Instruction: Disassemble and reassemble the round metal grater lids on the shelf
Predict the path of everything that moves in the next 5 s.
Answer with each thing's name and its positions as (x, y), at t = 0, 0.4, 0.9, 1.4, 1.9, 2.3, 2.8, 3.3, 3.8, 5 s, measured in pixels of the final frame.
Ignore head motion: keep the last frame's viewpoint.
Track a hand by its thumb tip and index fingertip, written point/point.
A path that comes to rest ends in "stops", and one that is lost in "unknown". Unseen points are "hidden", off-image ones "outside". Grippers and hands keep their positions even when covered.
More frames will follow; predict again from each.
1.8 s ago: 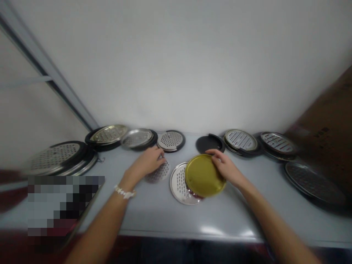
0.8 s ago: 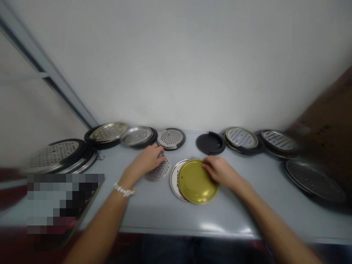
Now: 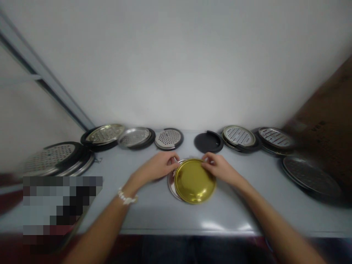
gold round metal tray: (194, 181) (196, 171) (196, 168) (195, 167) (196, 166) (197, 162) (197, 163) (197, 164) (197, 163) (190, 169)
small perforated metal disc: (155, 168) (155, 168) (155, 168) (155, 168) (155, 168) (155, 168) (156, 169) (155, 167) (154, 161) (189, 164)
left hand: (180, 163)/(180, 164) (183, 162)/(185, 153) (182, 159)/(186, 150) (182, 157)/(186, 148) (181, 154)/(185, 148) (162, 158)/(161, 158) (158, 156)/(160, 159) (156, 154)/(159, 156) (153, 148)/(154, 152) (181, 154)/(179, 155)
right hand: (202, 164)/(201, 163) (205, 153)/(204, 154) (206, 151)/(205, 153) (206, 151)/(206, 153) (207, 150)/(207, 152) (210, 148)/(210, 149) (209, 148)/(209, 150) (208, 149)/(208, 151) (208, 149)/(209, 152) (202, 152)/(202, 151)

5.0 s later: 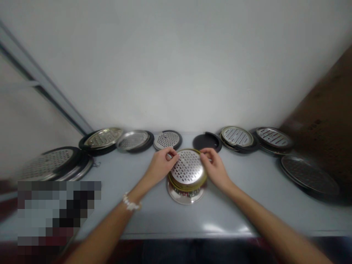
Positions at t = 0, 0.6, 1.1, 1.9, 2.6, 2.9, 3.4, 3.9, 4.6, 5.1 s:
gold round metal tray: (189, 172) (188, 170) (190, 168) (193, 163) (193, 164) (193, 164) (192, 165) (193, 161) (196, 158) (198, 158)
small perforated metal disc: (187, 166) (187, 167) (190, 166) (193, 165) (190, 160) (191, 163) (192, 165) (193, 161) (196, 158) (197, 158)
left hand: (179, 156)/(177, 158) (179, 156)/(178, 158) (180, 155)/(180, 156) (192, 171)/(189, 158) (188, 166)/(185, 153) (189, 169)/(188, 152) (190, 171)/(192, 154) (187, 159)/(181, 146) (180, 156)/(184, 152) (181, 156)/(185, 152)
right hand: (200, 154)/(200, 153) (201, 153)/(201, 152) (202, 152)/(201, 152) (208, 149)/(207, 150) (207, 149)/(205, 150) (208, 150)/(206, 150) (206, 150)/(204, 151) (210, 149)/(209, 148) (215, 150)/(213, 148) (217, 152)/(213, 148)

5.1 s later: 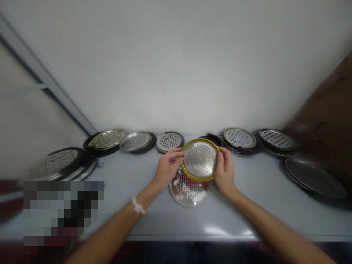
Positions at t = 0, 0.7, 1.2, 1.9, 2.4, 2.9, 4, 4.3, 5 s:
right hand: (220, 153)/(216, 150) (220, 153)/(216, 149) (212, 154)/(211, 148) (212, 155)/(210, 148) (213, 156)/(211, 149) (212, 155)/(211, 148) (211, 159)/(209, 151) stops

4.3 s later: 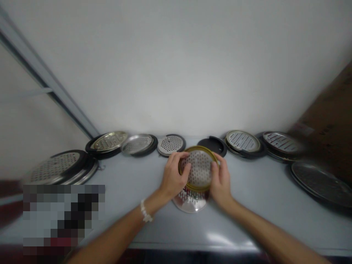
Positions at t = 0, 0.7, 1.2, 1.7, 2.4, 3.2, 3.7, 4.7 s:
gold round metal tray: (199, 169) (198, 169) (198, 169) (198, 167) (195, 166) (201, 172) (210, 159) (202, 163)
small perforated metal disc: (199, 168) (198, 168) (198, 169) (198, 166) (195, 165) (201, 172) (210, 159) hidden
silver perforated grater lid: (190, 192) (190, 192) (190, 192) (190, 192) (190, 192) (190, 192) (189, 190) (200, 158)
left hand: (188, 163)/(190, 155) (188, 164)/(190, 157) (188, 164)/(189, 158) (189, 161)/(192, 154) (188, 160)/(183, 150) (172, 157)/(175, 155) (181, 170)/(180, 172) (194, 172)/(197, 168)
right hand: (214, 163)/(212, 155) (215, 164)/(212, 155) (215, 164)/(212, 155) (214, 161)/(212, 154) (209, 158)/(207, 153) (211, 158)/(208, 157) (222, 152)/(221, 150) (219, 149)/(213, 152)

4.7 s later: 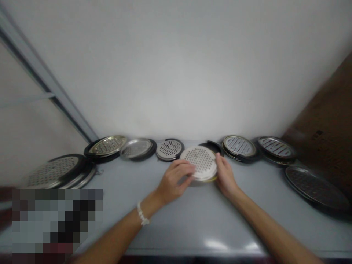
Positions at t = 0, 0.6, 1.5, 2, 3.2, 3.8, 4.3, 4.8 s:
gold round metal tray: (200, 167) (193, 174) hidden hidden hidden hidden hidden hidden
silver perforated grater lid: (198, 163) (193, 169) (192, 164) (193, 164) (192, 159) (193, 165) (193, 162) (175, 151)
left hand: (192, 176)/(195, 172) (185, 161)/(184, 162) (187, 164)/(183, 158) (184, 161)/(182, 161) (190, 170)/(191, 165) (183, 159)/(181, 168) (183, 159)/(183, 166) (170, 152)/(170, 157)
right hand: (217, 154)/(210, 156) (201, 163)/(200, 162) (199, 166)/(201, 165) (202, 165)/(203, 164) (201, 162)/(200, 171) (205, 161)/(203, 167) (201, 165)/(201, 168) (213, 154)/(214, 157)

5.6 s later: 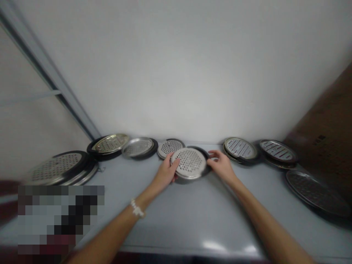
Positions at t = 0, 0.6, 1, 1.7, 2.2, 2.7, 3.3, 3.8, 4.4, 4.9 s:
silver perforated grater lid: (188, 163) (191, 167) (190, 165) (206, 154) stops
black round plastic holder: (197, 161) (195, 167) (194, 165) (210, 155) stops
small metal hook: (195, 170) (195, 170) (195, 170) (195, 170) (190, 175) (188, 182) (190, 177) (190, 175) stops
left hand: (181, 159)/(177, 154) (186, 166)/(183, 158) (183, 160)/(179, 153) (188, 180)/(196, 173) (186, 179)/(191, 178) (184, 182)/(186, 174) (183, 180)/(179, 177) (185, 177)/(180, 179) (189, 169)/(186, 174) (191, 171)/(188, 171)
right hand: (207, 161)/(207, 153) (203, 154)/(200, 154) (199, 158)/(200, 152) (216, 152)/(219, 150) (194, 175)/(191, 174) (195, 183)/(193, 184) (194, 183)/(195, 185) (191, 180)/(195, 182) (189, 169)/(194, 176) (188, 175)/(189, 172)

